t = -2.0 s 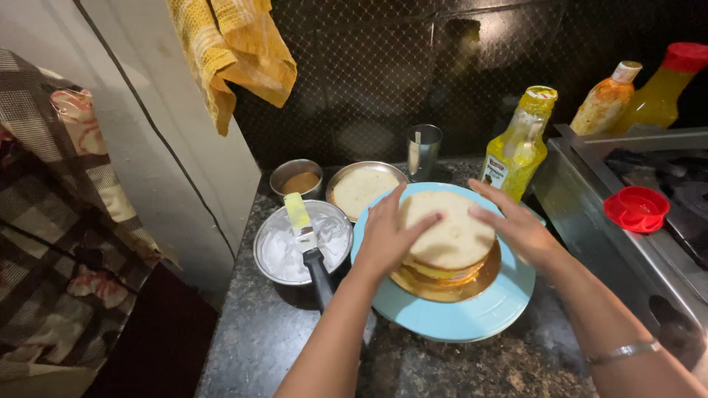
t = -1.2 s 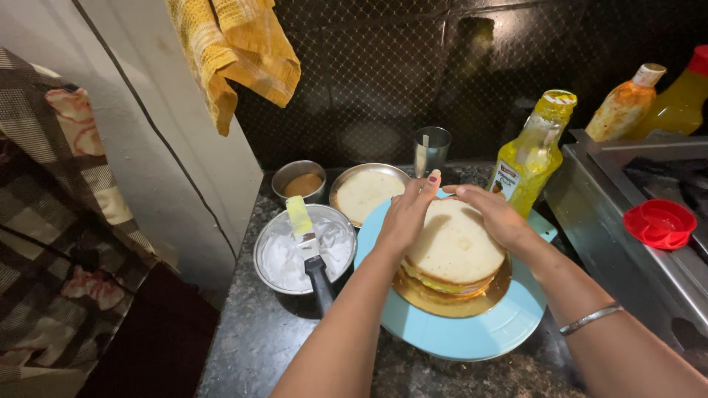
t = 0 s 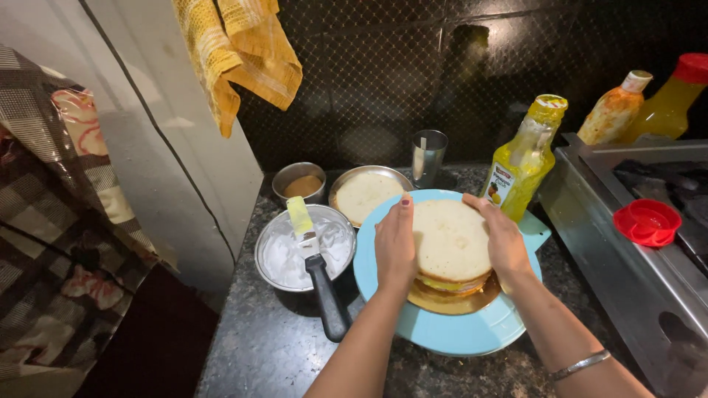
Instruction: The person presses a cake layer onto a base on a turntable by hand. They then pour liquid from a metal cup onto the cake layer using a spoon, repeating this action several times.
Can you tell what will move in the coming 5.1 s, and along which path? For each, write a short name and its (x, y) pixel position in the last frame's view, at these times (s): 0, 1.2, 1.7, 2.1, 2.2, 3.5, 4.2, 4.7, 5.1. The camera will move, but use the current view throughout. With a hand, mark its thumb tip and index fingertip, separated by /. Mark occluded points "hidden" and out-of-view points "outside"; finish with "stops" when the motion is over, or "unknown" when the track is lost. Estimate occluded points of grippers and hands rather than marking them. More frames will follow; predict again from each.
left hand: (403, 205)/(412, 202) (410, 227)/(393, 218) (424, 230)/(390, 218) (426, 229)/(390, 215) (429, 221)/(390, 205) outside outside outside (503, 6)/outside
right hand: (487, 203)/(463, 200) (503, 214)/(490, 213) (490, 214)/(484, 213) (488, 212)/(495, 201) (487, 203)/(503, 188) outside outside outside (520, 18)/outside

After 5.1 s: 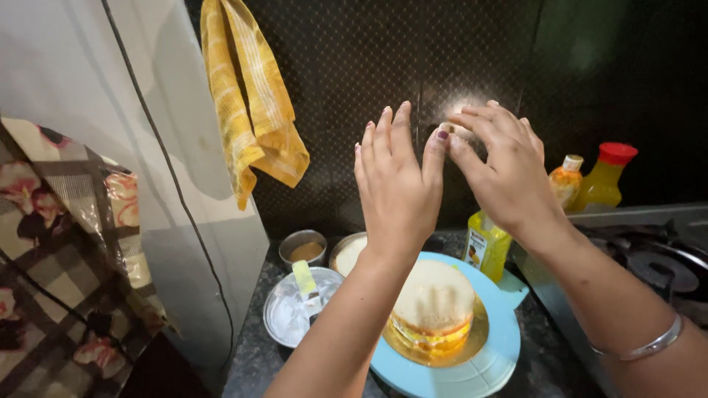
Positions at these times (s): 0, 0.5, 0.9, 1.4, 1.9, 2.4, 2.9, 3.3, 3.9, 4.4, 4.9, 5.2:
round sponge cake layer: (434, 294) (434, 294) (430, 295) (427, 296) (432, 300) (438, 305) (440, 302) (441, 309) stops
left hand: (440, 137)/(400, 106) (427, 236)/(399, 215) (407, 273)/(393, 266) (394, 277)/(374, 281) (409, 281)/(387, 265) (420, 355)/(400, 267) (424, 347)/(401, 267) (431, 288)/(413, 234) (452, 157)/(440, 105) (456, 151)/(446, 95) (443, 203)/(434, 162) (428, 267)/(422, 224)
right hand: (453, 143)/(455, 118) (437, 240)/(440, 223) (450, 281)/(457, 270) (455, 276)/(461, 265) (447, 302)/(459, 264) (466, 351)/(450, 272) (461, 344)/(454, 269) (444, 285)/(443, 233) (453, 155)/(455, 106) (460, 146)/(462, 95) (444, 205)/(445, 162) (440, 261)/(439, 225)

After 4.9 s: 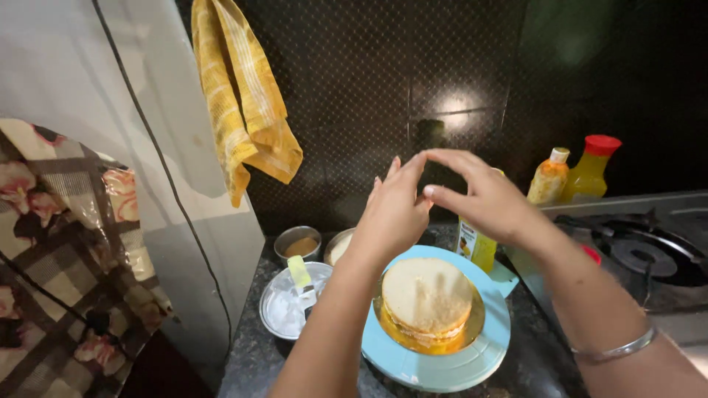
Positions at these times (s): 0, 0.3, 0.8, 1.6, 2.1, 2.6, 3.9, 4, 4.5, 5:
left hand: (430, 193)/(421, 153) (417, 256)/(411, 215) (411, 274)/(395, 256) (404, 263)/(381, 257) (404, 266)/(383, 262) (396, 262)/(371, 268) (383, 254)/(369, 277) (390, 247)/(382, 264) (396, 248)/(395, 250) (394, 244)/(392, 247)
right hand: (430, 194)/(432, 153) (428, 250)/(428, 216) (429, 295)/(440, 262) (426, 293)/(431, 257) (429, 303)/(436, 252) (417, 340)/(406, 264) (465, 262)/(462, 251) (461, 264)/(458, 256) (453, 269)/(452, 263) (455, 272)/(453, 263)

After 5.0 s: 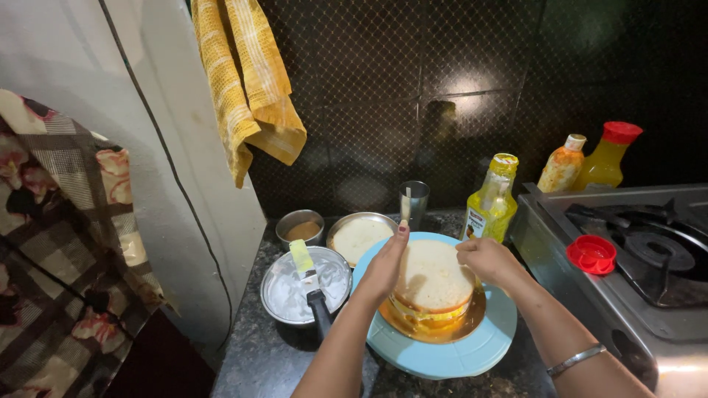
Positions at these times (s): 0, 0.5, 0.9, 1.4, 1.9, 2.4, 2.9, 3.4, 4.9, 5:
left hand: (402, 227)/(399, 232) (410, 213)/(413, 216) (398, 216)/(410, 217) (394, 216)/(406, 219) (398, 220)/(409, 217) (374, 246)/(386, 239) (368, 250)/(373, 255) (384, 248)/(393, 244) (439, 310)/(402, 244) (441, 310)/(403, 246)
right hand: (462, 258)/(459, 249) (451, 242)/(438, 242) (451, 245)/(435, 241) (448, 245)/(435, 237) (453, 247)/(441, 238) (462, 258)/(459, 241) (487, 258)/(486, 240) (487, 264)/(479, 250) (470, 299)/(464, 254) (471, 298)/(465, 254)

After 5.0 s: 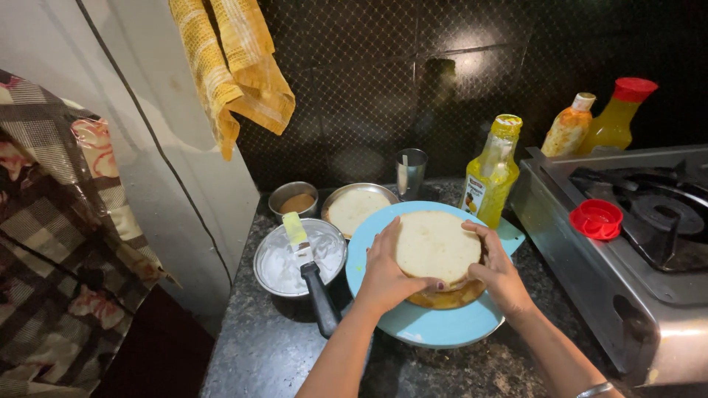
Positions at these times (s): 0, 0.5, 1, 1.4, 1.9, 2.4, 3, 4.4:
left hand: (437, 286)/(397, 219) (442, 285)/(393, 219) (445, 287)/(394, 215) (447, 287)/(396, 215) (447, 284)/(393, 214) (431, 256)/(390, 214) (420, 250)/(389, 220) (416, 250)/(390, 222)
right hand: (470, 273)/(464, 226) (470, 271)/(463, 225) (470, 256)/(464, 220) (466, 250)/(467, 216) (460, 252)/(463, 219) (449, 254)/(455, 224) (446, 251)/(457, 222) (434, 255)/(452, 224)

